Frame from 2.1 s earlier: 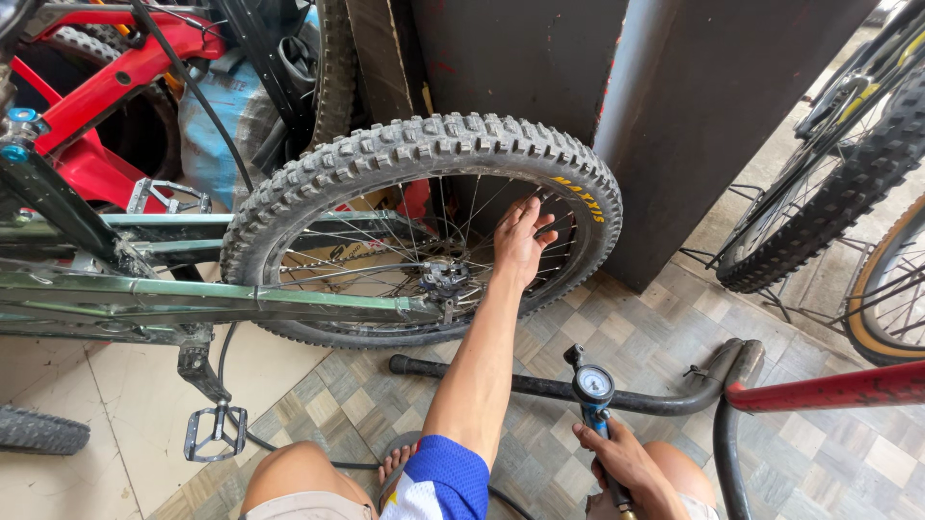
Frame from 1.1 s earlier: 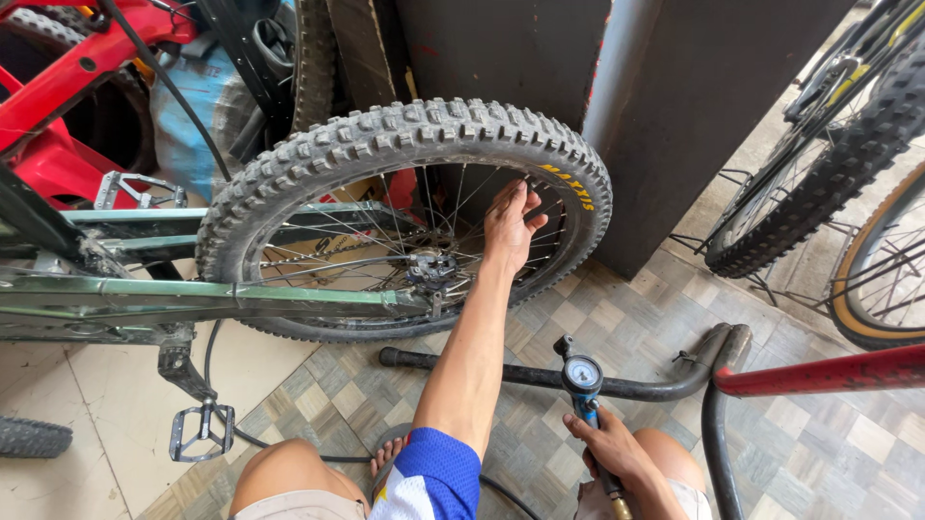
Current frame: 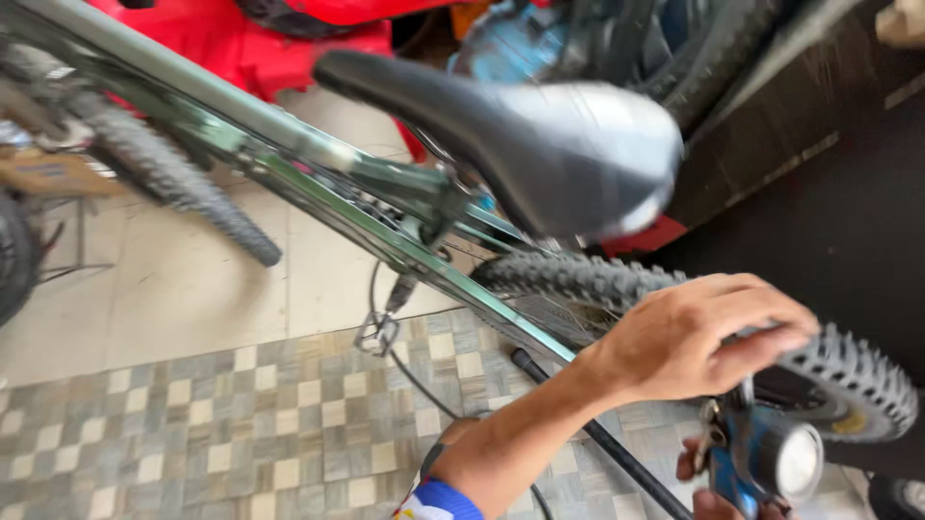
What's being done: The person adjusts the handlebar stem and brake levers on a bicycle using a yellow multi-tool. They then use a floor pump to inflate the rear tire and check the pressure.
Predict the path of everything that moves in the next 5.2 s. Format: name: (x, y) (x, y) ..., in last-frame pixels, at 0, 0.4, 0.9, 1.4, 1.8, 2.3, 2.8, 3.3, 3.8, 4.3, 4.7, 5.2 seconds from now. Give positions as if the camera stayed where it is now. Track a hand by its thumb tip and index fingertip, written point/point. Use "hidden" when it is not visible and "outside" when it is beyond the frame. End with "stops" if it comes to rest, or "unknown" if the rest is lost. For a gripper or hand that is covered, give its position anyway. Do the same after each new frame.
blue tire inflator with pressure gauge: (759, 455) (702, 433) outside hidden outside outside outside outside outside outside outside outside
black air hose: (422, 390) (393, 375) (308, 329) (241, 443) outside outside outside outside outside outside outside outside
left hand: (790, 354)/(793, 343) (551, 428)/(543, 398) (447, 486)/(439, 442) outside/(66, 463) outside outside outside outside outside outside outside outside
right hand: (695, 429)/(703, 407) (642, 380)/(652, 356) (627, 467)/(634, 417) outside/(203, 473) outside outside outside outside outside outside outside outside

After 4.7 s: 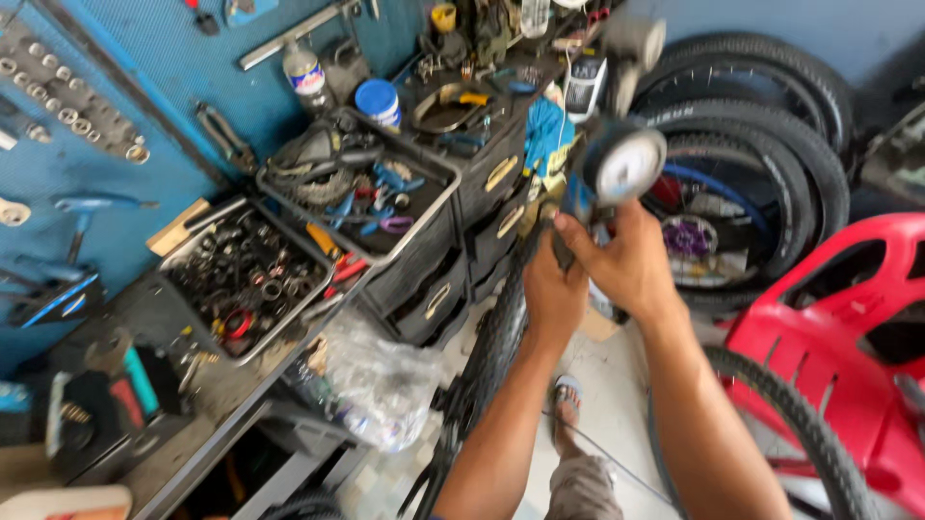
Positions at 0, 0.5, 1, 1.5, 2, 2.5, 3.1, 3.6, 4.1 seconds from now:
blue tire inflator with pressure gauge: (610, 173) (726, 55) (598, 109) (580, 137) (527, 83) stops
black air hose: (607, 455) (669, 255) (600, 304) (602, 275) (697, 360) (642, 402) stops
left hand: (585, 242)/(573, 233) (638, 236)/(614, 204) (548, 323)/(542, 319) (561, 325)/(561, 334) (723, 313)/(715, 341) (886, 513)/(852, 518) outside (668, 315)/(642, 342) (504, 195)/(492, 203)
right hand: (563, 229)/(585, 194) (699, 91)/(720, 54) (587, 140)/(595, 126) (566, 169)/(582, 156) (726, 190)/(707, 205) outside outside (755, 322)/(764, 303) (611, 106)/(616, 95)

